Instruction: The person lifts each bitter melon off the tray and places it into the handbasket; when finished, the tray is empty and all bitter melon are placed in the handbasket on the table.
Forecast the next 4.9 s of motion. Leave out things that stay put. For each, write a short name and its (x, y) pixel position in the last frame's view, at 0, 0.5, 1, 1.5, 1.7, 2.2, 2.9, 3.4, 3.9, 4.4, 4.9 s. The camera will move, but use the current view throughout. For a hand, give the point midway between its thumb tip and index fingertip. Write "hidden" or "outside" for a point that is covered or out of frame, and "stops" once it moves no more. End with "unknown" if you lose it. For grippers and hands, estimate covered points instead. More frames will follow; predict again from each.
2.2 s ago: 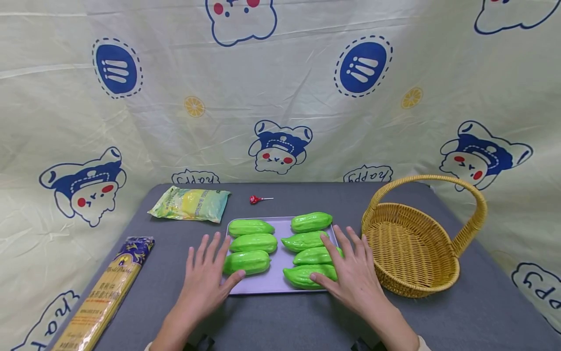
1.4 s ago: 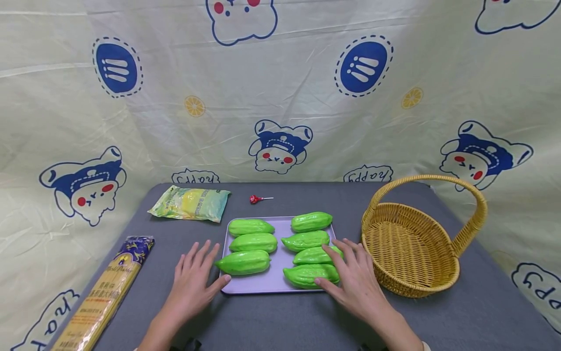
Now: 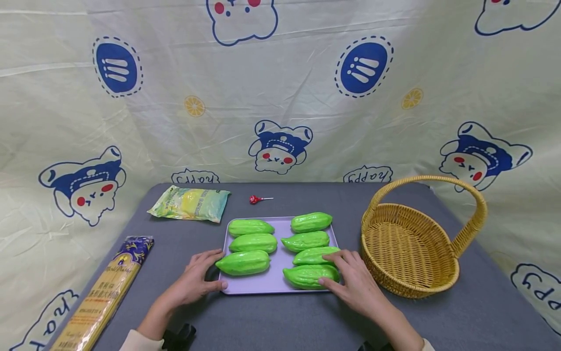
green bitter melon: (310, 276) (310, 276) (310, 277) (311, 278) (311, 278) (312, 278) (313, 281) (318, 275) (332, 264) (360, 250) (387, 240)
right hand: (330, 267) (328, 268) (327, 264) (326, 269) (325, 271) (326, 274) (326, 275) (331, 272) (347, 263) (373, 250) (400, 240)

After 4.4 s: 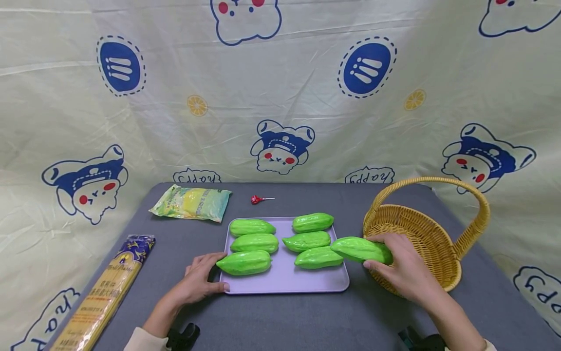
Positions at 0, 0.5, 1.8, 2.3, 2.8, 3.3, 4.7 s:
green bitter melon: (362, 251) (390, 241) (405, 216) (402, 216) (399, 221) (396, 225) (394, 226)
right hand: (375, 251) (402, 241) (418, 216) (415, 217) (413, 222) (410, 226) (407, 224)

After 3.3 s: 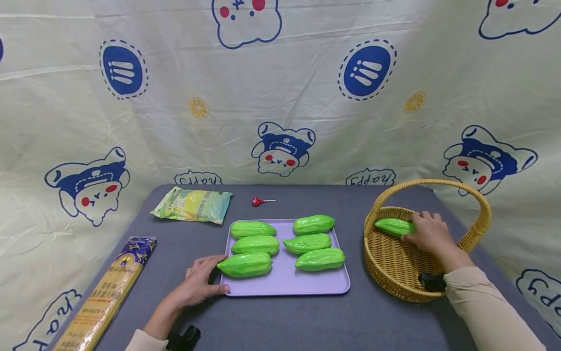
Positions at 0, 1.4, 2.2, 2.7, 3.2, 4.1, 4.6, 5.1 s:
right hand: (411, 227) (408, 226) (411, 226) (413, 222) (408, 219) (379, 239) (354, 253) (338, 257)

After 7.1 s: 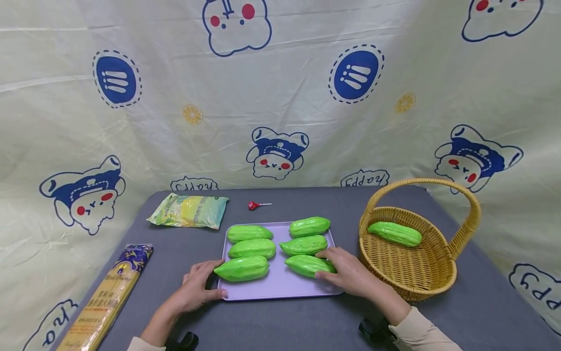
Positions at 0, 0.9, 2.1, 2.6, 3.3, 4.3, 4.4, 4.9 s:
green bitter melon: (311, 266) (309, 269) (331, 246) (351, 236) (377, 227) (398, 226) (398, 227) (396, 235)
right hand: (325, 264) (323, 266) (345, 245) (365, 235) (388, 226) (411, 224) (410, 225) (408, 233)

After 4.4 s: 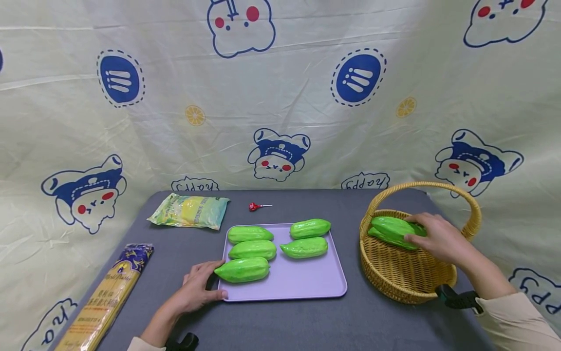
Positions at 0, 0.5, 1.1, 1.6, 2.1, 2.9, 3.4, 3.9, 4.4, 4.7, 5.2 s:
green bitter melon: (399, 230) (396, 237) (403, 249) stops
right hand: (411, 228) (409, 236) (413, 247) (417, 250) (418, 247) (417, 247) (417, 247) (414, 244) (410, 237) (405, 236) (398, 240)

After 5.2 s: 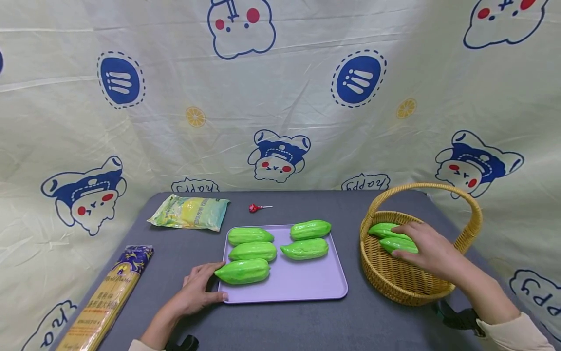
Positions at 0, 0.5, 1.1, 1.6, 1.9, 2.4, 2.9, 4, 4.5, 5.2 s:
right hand: (398, 241) (383, 248) (355, 257) (335, 254) (328, 251) (322, 248) (319, 246) (315, 245) (315, 245) (313, 252)

